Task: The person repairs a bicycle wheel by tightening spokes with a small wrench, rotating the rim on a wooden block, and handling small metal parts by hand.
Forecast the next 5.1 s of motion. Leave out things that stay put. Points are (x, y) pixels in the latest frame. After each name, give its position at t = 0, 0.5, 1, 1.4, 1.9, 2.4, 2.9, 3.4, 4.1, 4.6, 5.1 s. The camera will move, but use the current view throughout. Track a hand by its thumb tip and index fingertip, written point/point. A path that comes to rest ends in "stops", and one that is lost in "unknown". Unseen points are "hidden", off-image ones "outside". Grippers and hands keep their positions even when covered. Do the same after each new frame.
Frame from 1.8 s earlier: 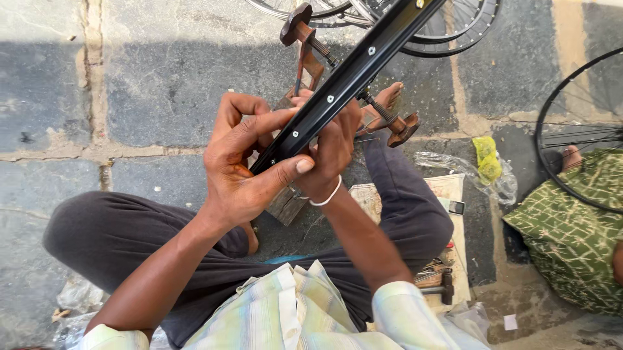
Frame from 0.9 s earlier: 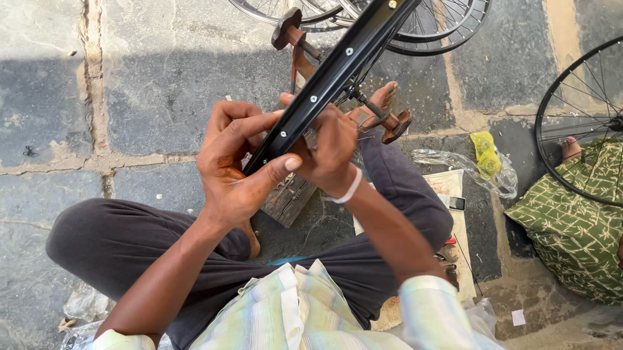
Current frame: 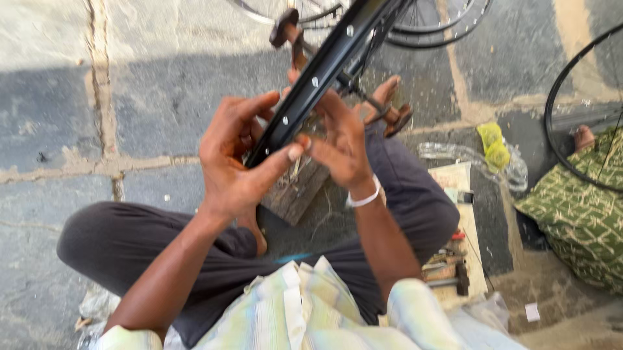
black bicycle wheel: (326, 68) (337, 71) (328, 72) (335, 75) (335, 76) (334, 72) (342, 72) (307, 106) (313, 114) stops
small silver spoke wrench: (287, 92) (290, 104) (292, 102) (293, 101) (298, 96) (291, 99) (356, 88) (338, 192) (318, 191) (278, 190) (250, 200)
left hand: (298, 148)/(274, 93) (304, 152)/(283, 94) (308, 150)/(288, 114) (309, 154)/(281, 96) (308, 159)/(290, 107) (304, 152)/(282, 99) (329, 129)/(314, 40) (167, 138)/(194, 143) (260, 156)/(249, 160) (263, 156)/(246, 165) (262, 155)/(246, 168)
right hand: (300, 138)/(299, 86) (289, 133)/(308, 105) (319, 120)/(297, 78) (301, 112)/(318, 94) (309, 142)/(306, 88) (282, 121)/(312, 97) (354, 100)/(354, 92) (340, 186)/(336, 190) (323, 189)/(320, 194) (276, 194)/(279, 194) (239, 196)/(254, 199)

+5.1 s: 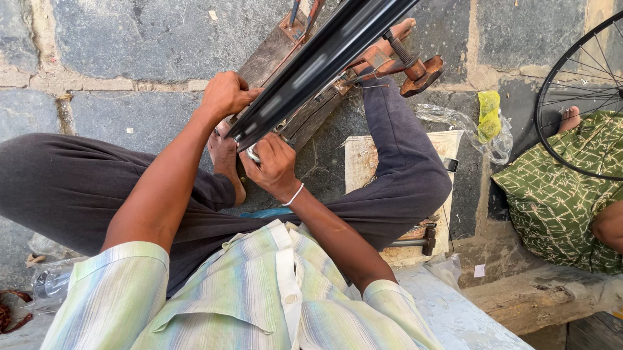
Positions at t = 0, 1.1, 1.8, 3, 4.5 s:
black bicycle wheel: (326, 51) (323, 54) (325, 46) (411, 47) (425, 58)
small silver spoke wrench: (253, 154) (243, 159) (294, 127) hidden (365, 129)
left hand: (263, 92)/(242, 104) (260, 90)/(239, 102) (265, 81)/(251, 79) (333, 167)/(321, 105) (348, 176)/(342, 96)
right hand: (240, 147)/(258, 153) (232, 151)/(244, 149) (284, 140)/(292, 131) (317, 141)/(329, 86) (324, 92)/(348, 74)

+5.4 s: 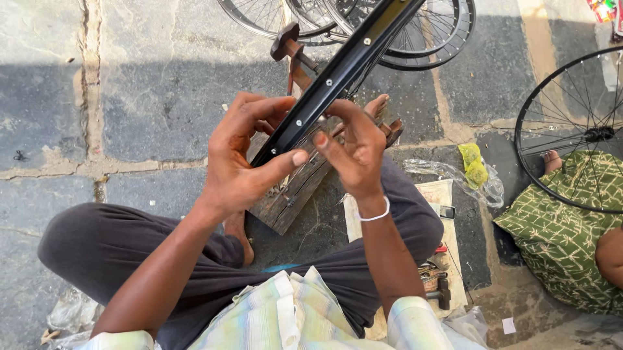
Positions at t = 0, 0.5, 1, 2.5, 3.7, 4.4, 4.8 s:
black bicycle wheel: (336, 76) (338, 79) (337, 86) (335, 82) (329, 87) (336, 88) (332, 85)
small silver spoke wrench: (322, 121) (323, 136) (325, 152) hidden (328, 119) hidden hidden
left hand: (305, 153)/(290, 97) (307, 153)/(307, 102) (311, 154)/(311, 109) (314, 150)/(301, 107) (311, 154)/(296, 100) (312, 154)/(297, 105) (313, 153)/(305, 107)
right hand: (309, 130)/(316, 100) (307, 133)/(324, 121) (303, 138)/(319, 133) (319, 143)/(312, 101) (318, 132)/(333, 113) (303, 122)/(322, 113) (317, 131)/(329, 102)

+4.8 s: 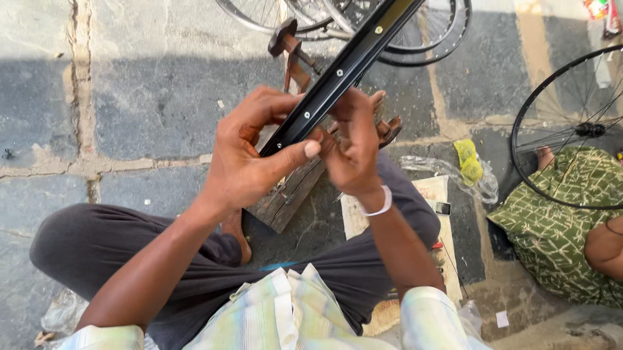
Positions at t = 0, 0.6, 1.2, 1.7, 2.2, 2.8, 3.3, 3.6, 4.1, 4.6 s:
black bicycle wheel: (336, 78) (333, 82) (327, 86) (334, 84) (335, 87) (343, 83) (334, 91) (332, 88) (326, 89) (329, 93)
small silver spoke wrench: hidden hidden hidden (334, 122) (309, 97) hidden hidden hidden (331, 137) (343, 136)
left hand: (316, 147)/(308, 100) (316, 146)/(309, 96) (311, 152)/(292, 91) (314, 148)/(298, 90) (312, 153)/(300, 102) (319, 159)/(302, 117) (310, 158)/(292, 121) (303, 164)/(286, 128) (302, 161)/(288, 108) (300, 170)/(289, 126)
right hand: (319, 126)/(332, 96) (308, 134)/(324, 104) (302, 129)/(319, 113) (322, 122)/(331, 98) (304, 118)/(325, 102) (315, 138)/(301, 96) (305, 126)/(323, 102) (308, 136)/(334, 122) (317, 151)/(332, 132) (304, 146)/(298, 113)

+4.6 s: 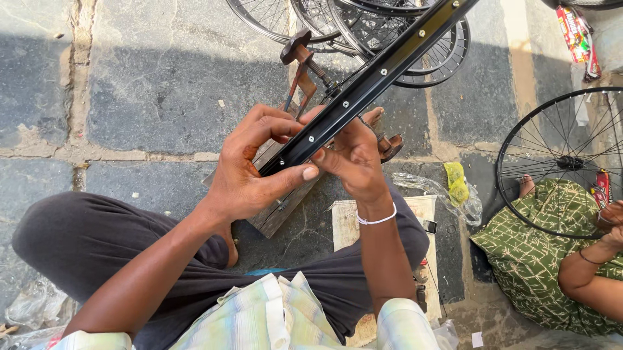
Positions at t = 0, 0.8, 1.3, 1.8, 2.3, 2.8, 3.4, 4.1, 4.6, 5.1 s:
black bicycle wheel: (349, 102) (324, 116) (281, 126) (272, 133) (283, 134) (283, 136) (296, 131) (291, 137) (295, 137) (293, 129)
small silver spoke wrench: (351, 144) (362, 144) (303, 197) (296, 201) (289, 194) hidden hidden hidden hidden hidden
left hand: (313, 174)/(306, 130) (248, 161)/(265, 132) (223, 101)/(221, 109) (231, 159)/(224, 164) (243, 159)/(227, 166) (241, 160)/(232, 163) (223, 104)/(224, 109) (242, 210)/(235, 202) (251, 201)/(240, 192) (249, 194)/(240, 191)
right hand: (318, 151)/(314, 118) (360, 155)/(360, 153) (306, 197)/(303, 204) (298, 199)/(295, 204) (285, 197)/(290, 200) (270, 176)/(281, 195) (272, 179)/(286, 196) (271, 180)/(284, 195) stops

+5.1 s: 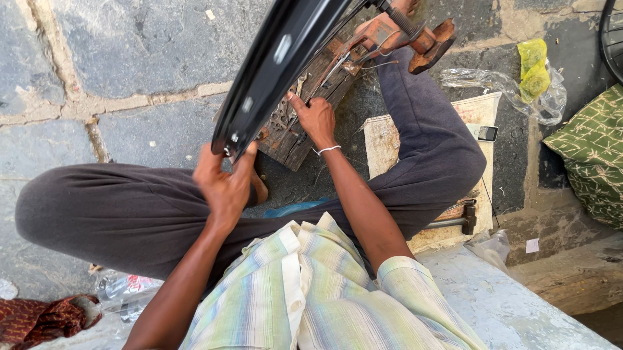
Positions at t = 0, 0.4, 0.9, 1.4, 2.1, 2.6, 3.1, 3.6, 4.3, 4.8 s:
black bicycle wheel: (297, 41) (300, 44) (293, 42) (299, 32) (342, 8) (344, 23) (351, 15) (364, 16) (357, 12) (360, 25)
small silver spoke wrench: hidden hidden hidden hidden (288, 131) (283, 52) (287, 50) hidden hidden hidden
left hand: (252, 144)/(242, 141) (266, 140)/(202, 78) (255, 144)/(239, 132) (248, 150)/(230, 140) (261, 162)/(227, 102) (281, 165)/(241, 65) (287, 156)/(268, 85) (293, 155)/(269, 69) (308, 154)/(280, 69) (309, 169)/(258, 57)
right hand: (289, 96)/(311, 113) (290, 94)/(313, 111) (288, 92)/(310, 111) (288, 92)/(310, 112) (283, 143)/(312, 101) (303, 120)/(298, 28) (290, 115)/(273, 45) (298, 81)/(308, 37) (335, 77)/outside (292, 59)/(330, 24)

